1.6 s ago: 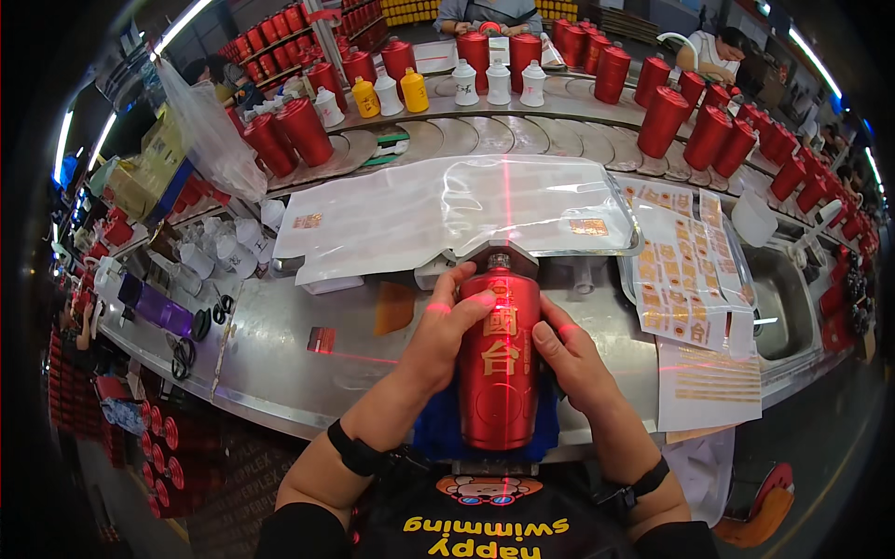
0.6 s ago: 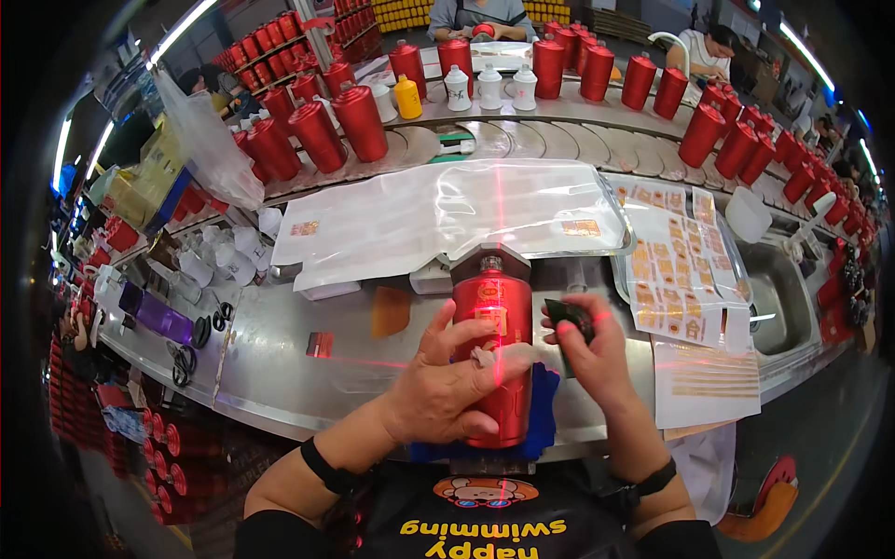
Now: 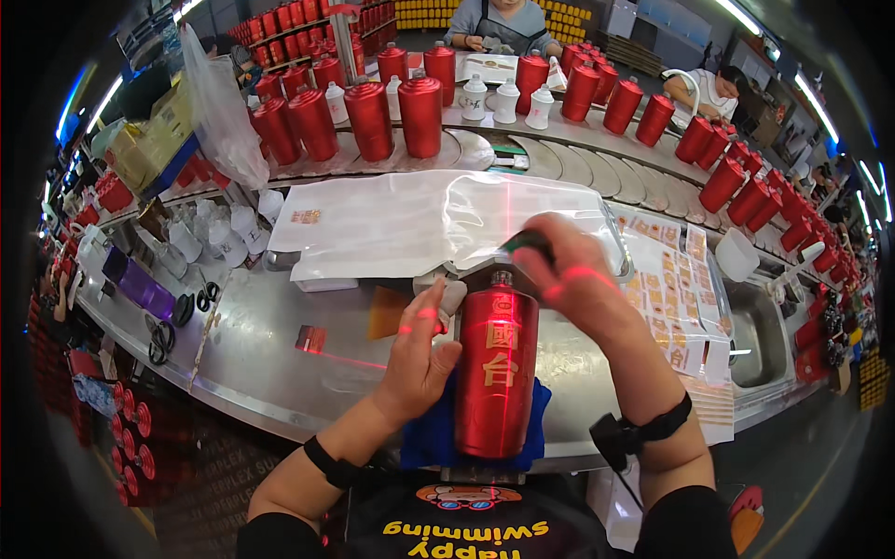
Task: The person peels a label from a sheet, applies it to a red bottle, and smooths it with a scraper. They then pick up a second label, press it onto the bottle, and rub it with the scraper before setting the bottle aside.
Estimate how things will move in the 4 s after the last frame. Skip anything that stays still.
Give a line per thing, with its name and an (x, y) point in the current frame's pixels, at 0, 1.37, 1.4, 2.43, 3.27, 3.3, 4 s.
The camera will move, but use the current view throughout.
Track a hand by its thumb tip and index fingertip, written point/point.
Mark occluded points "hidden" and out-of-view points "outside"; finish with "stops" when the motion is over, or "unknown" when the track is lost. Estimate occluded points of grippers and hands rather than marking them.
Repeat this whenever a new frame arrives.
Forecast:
red bottle with gold characters: (496, 368) (483, 361) (480, 361) (493, 360) (484, 372) (485, 372) (477, 373)
dark green scraper: (529, 247) (533, 293) (508, 298) (594, 353) hidden hidden hidden
small gold label: (578, 251) (578, 251) (578, 251) (578, 251) (578, 251) (578, 251) (599, 253)
left hand: (459, 341)/(440, 285) (469, 444)/(442, 356) (468, 443)/(441, 356) (490, 450)/(494, 368) (483, 450)/(452, 365) stops
right hand: (519, 265)/(525, 241) (507, 331)/(507, 314) (509, 317)/(511, 304) (598, 340)/(598, 313) (615, 262)/(599, 251) (615, 263)/(599, 253) (605, 247)/(621, 261)

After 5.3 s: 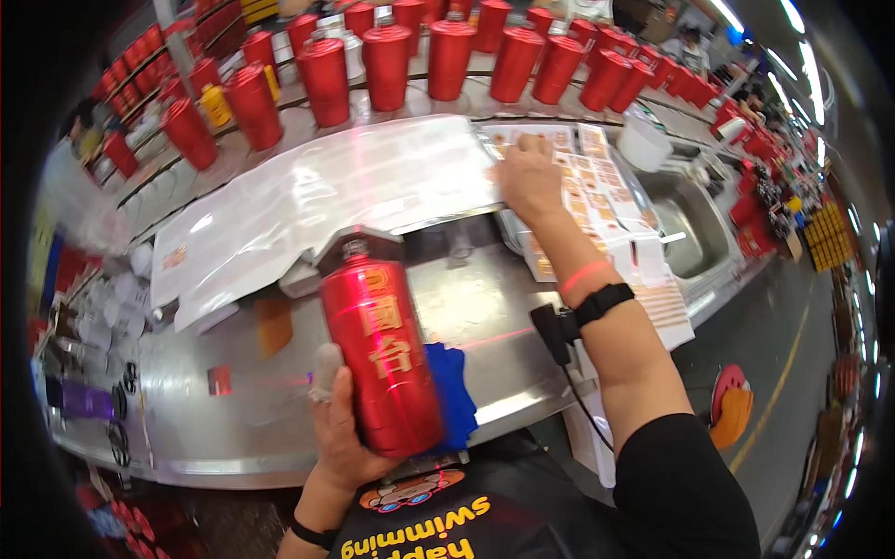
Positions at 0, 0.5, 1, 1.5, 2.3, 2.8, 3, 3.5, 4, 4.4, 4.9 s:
small gold label: (175, 257) (175, 257) (175, 257) (175, 257) (179, 300) (165, 305) (159, 300) (140, 284) (313, 331) (399, 364) (639, 250)
left hand: (415, 436)/(343, 372) (407, 437)/(326, 374) (402, 463)/(335, 375) (173, 292)/(176, 260) (175, 286)/(162, 295) (154, 287)/(151, 292) (177, 286)/(165, 296) (144, 279)/(153, 274) (296, 342)/(323, 281) (389, 346)/(388, 336) (338, 328)/(341, 330)
right hand: (499, 166)/(511, 163) (625, 202)/(633, 203) (641, 204)/(645, 199) (617, 199)/(613, 182) (605, 246)/(601, 233) (593, 251)/(587, 238) (588, 254)/(583, 242) (567, 254)/(561, 236) (362, 334)/(355, 298) (437, 346)/(434, 332) (642, 248)/(648, 248)

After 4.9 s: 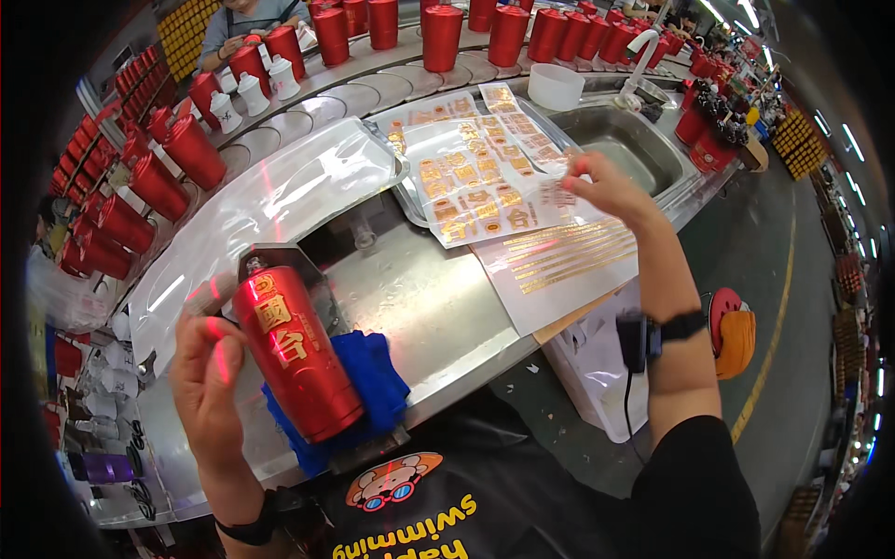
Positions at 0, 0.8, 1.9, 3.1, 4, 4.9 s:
long white cover sheet: (252, 217) (252, 217) (229, 248) (238, 252) (287, 177) (310, 181)
left hand: (231, 341)/(237, 342) (154, 375)/(153, 371) (160, 366)/(167, 361) (175, 343)/(183, 349) (173, 366)/(176, 374) (244, 196)/(273, 199)
right hand: (561, 188)/(569, 187) (596, 134)/(598, 132) (175, 318)/(177, 307) (167, 342)/(173, 337) (248, 216)/(258, 210) (303, 173)/(315, 158)

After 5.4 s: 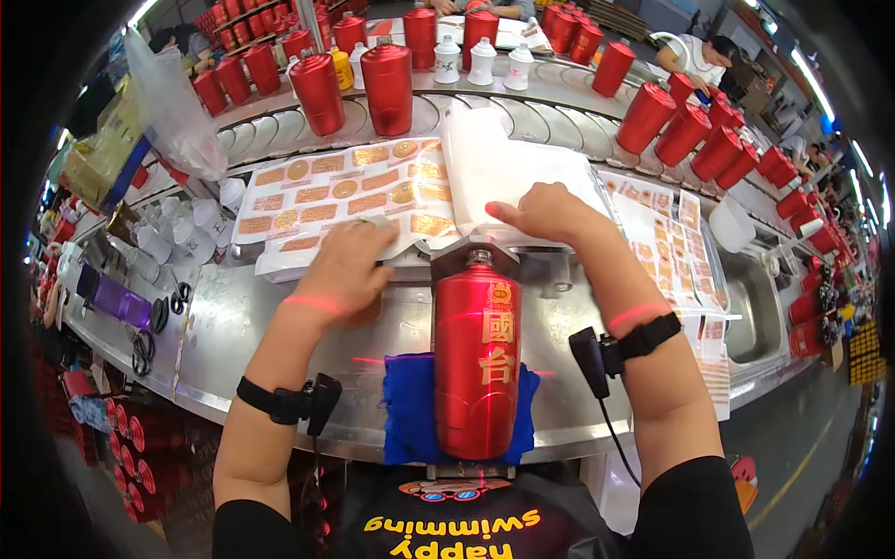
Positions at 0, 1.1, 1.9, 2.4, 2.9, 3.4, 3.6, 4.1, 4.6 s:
long white cover sheet: (506, 179) (515, 188) (508, 173) (584, 147) (658, 158) (771, 454) (708, 474) hidden hidden
left hand: (386, 268)/(393, 235) (357, 234)/(373, 216) (395, 265)/(409, 246) (399, 325)/(403, 282) (442, 390)/(425, 316) (447, 417)/(425, 333) (454, 440)/(417, 337) (473, 440)/(426, 346) (476, 462)/(440, 365)
right hand: (490, 211)/(535, 220) (602, 242)/(606, 217) (489, 197)/(505, 196) (609, 134)/(592, 134) (731, 165)/(716, 154) (767, 491)/(768, 480) (729, 506)/(726, 499) (660, 226)/(649, 203) (552, 153)/(560, 155)

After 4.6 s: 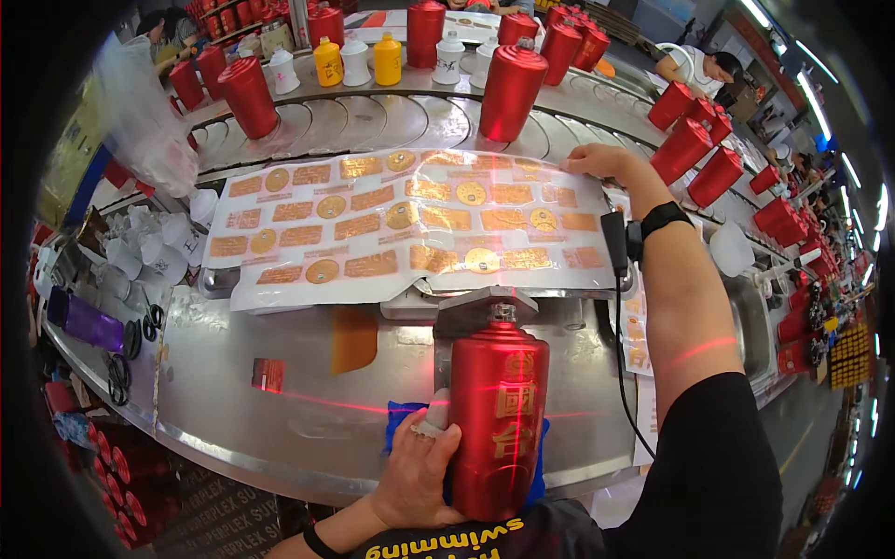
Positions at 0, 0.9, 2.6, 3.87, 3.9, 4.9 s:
gold label strip with round emblem: (529, 169) (530, 174) (485, 393) (473, 401) (473, 401) (477, 393)
left hand: (485, 507)/(453, 426) (487, 505)/(452, 427) (471, 461)/(459, 464) (471, 455)/(455, 458) (471, 455)/(455, 458) (477, 493)/(438, 385)
right hand: (561, 169)/(567, 170) (575, 149)/(580, 158) (564, 456)/(574, 453) (551, 446)/(557, 443) (550, 446)/(556, 442) (514, 484)/(535, 403)

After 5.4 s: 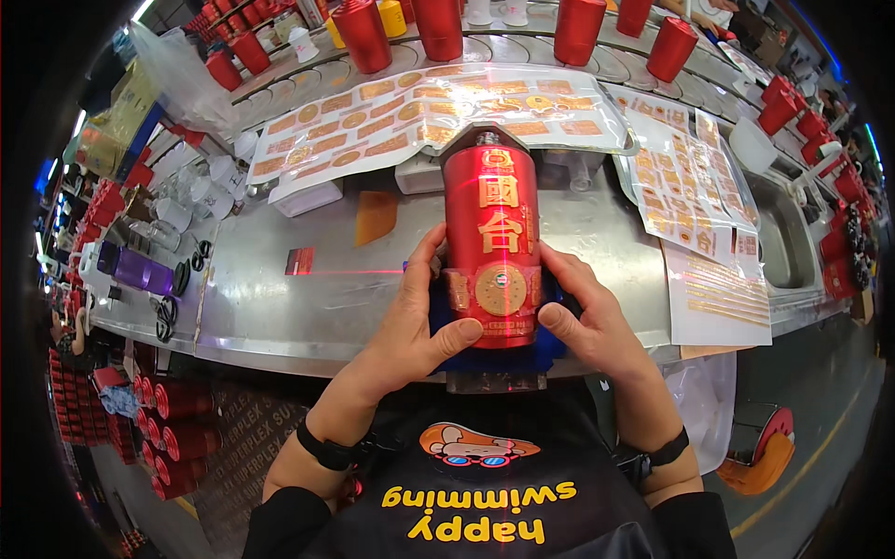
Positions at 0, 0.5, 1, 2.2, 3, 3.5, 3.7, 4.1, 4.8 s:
left hand: (486, 331)/(439, 227) (482, 318)/(441, 227) (500, 297)/(443, 221) (490, 347)/(453, 238) (502, 285)/(444, 211) (498, 284)/(444, 210) (505, 291)/(443, 213) (513, 291)/(441, 210) (491, 282)/(444, 211)
right hand: (531, 322)/(542, 243) (536, 314)/(551, 241) (566, 274)/(576, 238) (578, 299)/(558, 261) (557, 317)/(526, 274) unknown

